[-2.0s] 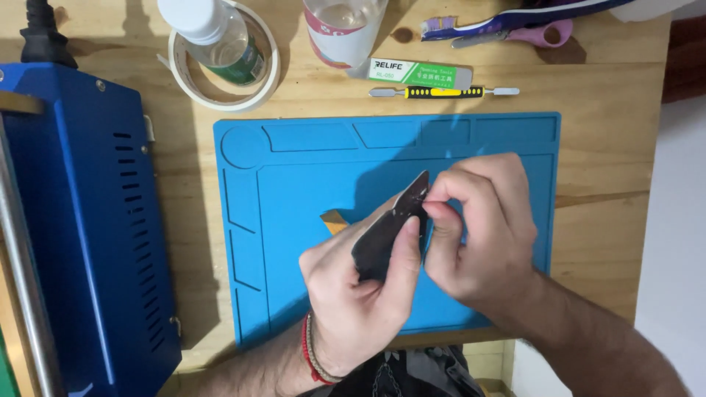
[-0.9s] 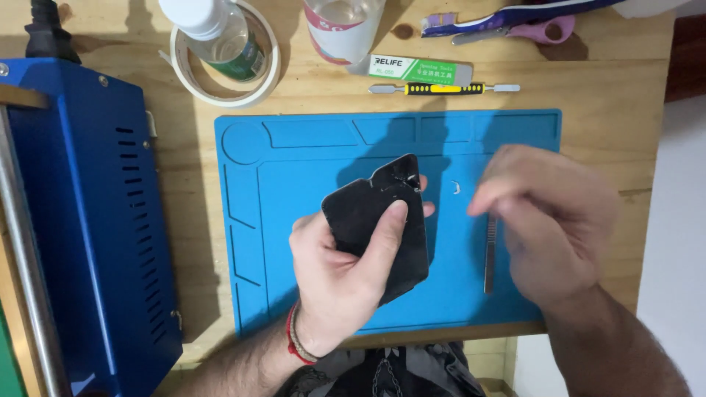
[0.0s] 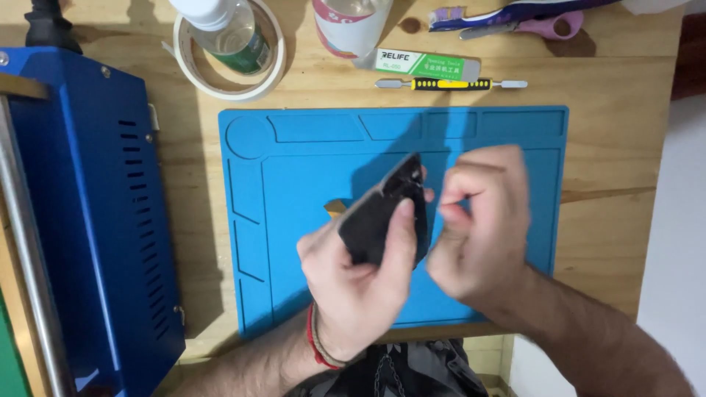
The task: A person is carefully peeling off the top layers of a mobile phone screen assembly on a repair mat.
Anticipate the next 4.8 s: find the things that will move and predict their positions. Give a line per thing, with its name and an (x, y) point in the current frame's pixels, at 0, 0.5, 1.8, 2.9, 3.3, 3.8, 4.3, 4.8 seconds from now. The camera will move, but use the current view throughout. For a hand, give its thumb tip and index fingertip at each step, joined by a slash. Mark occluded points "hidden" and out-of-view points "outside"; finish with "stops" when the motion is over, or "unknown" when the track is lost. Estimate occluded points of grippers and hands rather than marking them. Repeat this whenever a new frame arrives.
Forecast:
black phone screen assembly: (384, 221) (399, 234) (407, 246) (476, 218) (408, 257) (378, 244) (400, 259) (433, 180)
left hand: (405, 204)/(410, 185) (426, 214)/(438, 205) (428, 218)/(442, 208) (432, 262)/(399, 178) (366, 288)/(364, 208) (285, 266)/(266, 220) (348, 272)/(361, 226) (316, 249)/(314, 224)
right hand: (459, 208)/(450, 203) (536, 200)/(476, 175) (436, 374)/(394, 209) (471, 190)/(454, 160) (403, 248)/(385, 224) (376, 214)/(366, 207) (427, 256)/(399, 220) (453, 186)/(461, 205)

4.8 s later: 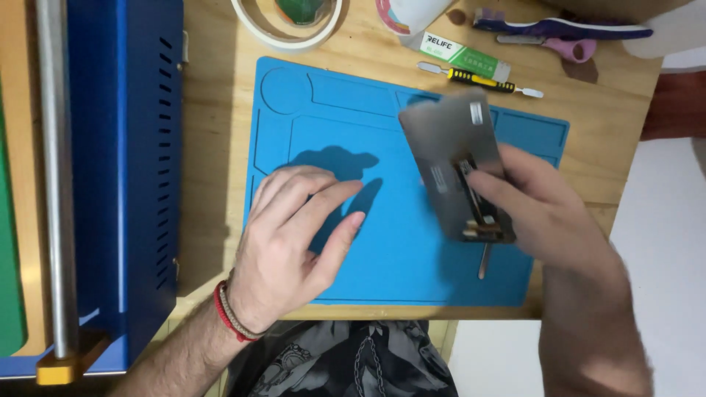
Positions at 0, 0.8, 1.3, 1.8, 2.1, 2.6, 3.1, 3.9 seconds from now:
black phone screen assembly: (458, 168) (353, 181) (407, 236) (392, 239) (398, 237) stops
left hand: (357, 213)/(356, 189) (303, 249)/(303, 239) (347, 242)/(379, 173) (384, 251)/(352, 149) (383, 242)/(358, 154) (388, 240)/(348, 147) (387, 238)/(349, 149) (388, 245)/(352, 155)
right hand: (477, 175)/(481, 194) (359, 223)/(366, 163) (413, 280)/(404, 230) (365, 296)/(370, 214) (392, 303)/(385, 211) (388, 345)/(375, 241) (381, 338)/(359, 228) (391, 322)/(363, 220)

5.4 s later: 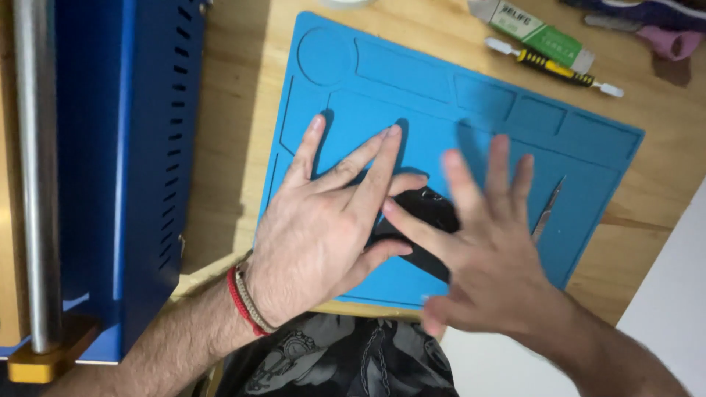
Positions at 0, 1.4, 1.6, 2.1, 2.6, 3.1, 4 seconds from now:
black phone screen assembly: (430, 235) (434, 236) (440, 242) stops
left hand: (421, 257)/(399, 136) (421, 243)/(397, 135) (421, 247)/(397, 138) (416, 243)/(400, 139) (414, 245)/(401, 139) (425, 246)/(400, 133) (419, 243)/(398, 128)
right hand: (419, 327)/(391, 207) (404, 338)/(398, 211) (430, 351)/(414, 233) (419, 332)/(410, 210) (433, 335)/(427, 214) (435, 359)/(430, 229) (414, 342)/(422, 225)

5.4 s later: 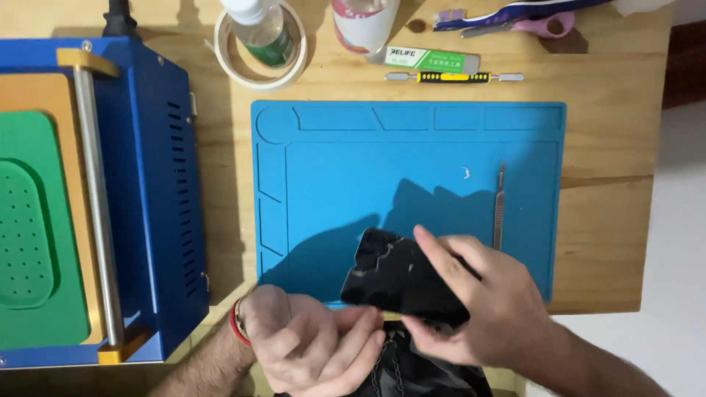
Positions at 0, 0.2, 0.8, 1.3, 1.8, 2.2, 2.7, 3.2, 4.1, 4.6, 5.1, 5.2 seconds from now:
black phone screen assembly: (410, 279) (418, 276) (423, 270) (415, 266) (387, 246) (368, 250) (378, 212) (388, 209) (385, 209) (382, 203) (384, 201) (385, 195)
left hand: (368, 310)/(379, 332) (336, 274)/(332, 231) (363, 222)/(376, 240) (375, 223)/(374, 240) (319, 244)/(381, 206) (295, 213)/(405, 204) (386, 231)/(380, 231) (402, 189)/(361, 230) (397, 177)/(361, 213) (389, 176)/(353, 213) (392, 179)/(362, 222) (399, 183)/(378, 218)
right hand: (406, 312)/(419, 232) (415, 302)/(436, 236) (411, 295)/(433, 231) (406, 294)/(426, 227) (385, 303)/(424, 208) (426, 235)/(420, 233) (414, 191)/(416, 188) (417, 179)/(428, 180) (421, 176)/(431, 177) (453, 150)/(438, 156) (436, 149)/(414, 169) (422, 170)/(421, 171)

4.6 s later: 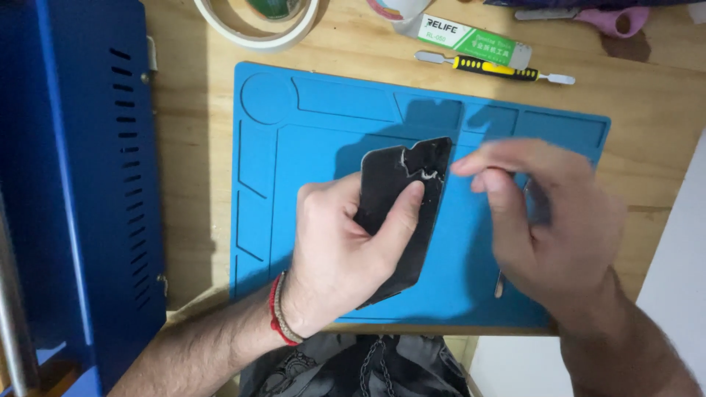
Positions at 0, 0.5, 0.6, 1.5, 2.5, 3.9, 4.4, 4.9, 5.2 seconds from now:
black phone screen assembly: (402, 221) (406, 220) (409, 213) (412, 220) (415, 222) (424, 242) (431, 249) (450, 250) (439, 235)
left hand: (414, 188)/(364, 228) (423, 198)/(377, 244) (430, 204)/(397, 241) (428, 190)/(382, 230) (419, 199)/(450, 183) (438, 209)/(465, 148) (444, 217)/(456, 170) (405, 214)/(485, 182) (399, 174)/(476, 165)
right hand: (496, 166)/(473, 169) (479, 164)/(445, 182) (462, 191)/(452, 185) (493, 174)/(477, 175) (465, 184)/(462, 156) (446, 200)/(458, 205) (502, 190)/(499, 190) (441, 198)/(468, 200) (477, 187)/(472, 189)

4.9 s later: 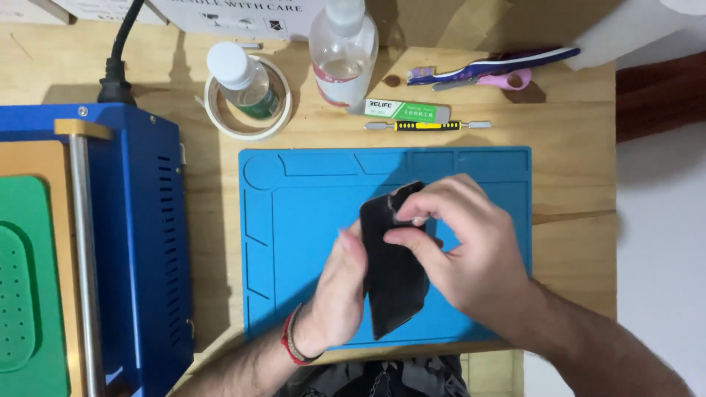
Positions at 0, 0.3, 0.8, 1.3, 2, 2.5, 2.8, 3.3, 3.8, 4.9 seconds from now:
black phone screen assembly: (395, 261) (390, 253) (386, 250) (381, 252) (378, 249) (391, 252) (383, 252) (393, 249) (390, 248) (401, 244)
left hand: (344, 235)/(414, 208) (348, 211)/(411, 198) (351, 217)/(415, 205) (344, 262)/(402, 194) (340, 247)/(398, 193) (363, 270)/(414, 190) (353, 253)/(403, 185) (360, 273)/(417, 190) (360, 260)/(413, 189) (381, 273)/(416, 180)
right hand: (388, 226)/(405, 223) (411, 213)/(409, 215) (406, 229)/(416, 228) (377, 261)/(403, 239) (402, 234)/(424, 225) (396, 250)/(409, 247) (407, 244)/(429, 243) (442, 260)/(410, 248) (413, 247)/(431, 250) (426, 250)/(434, 256)

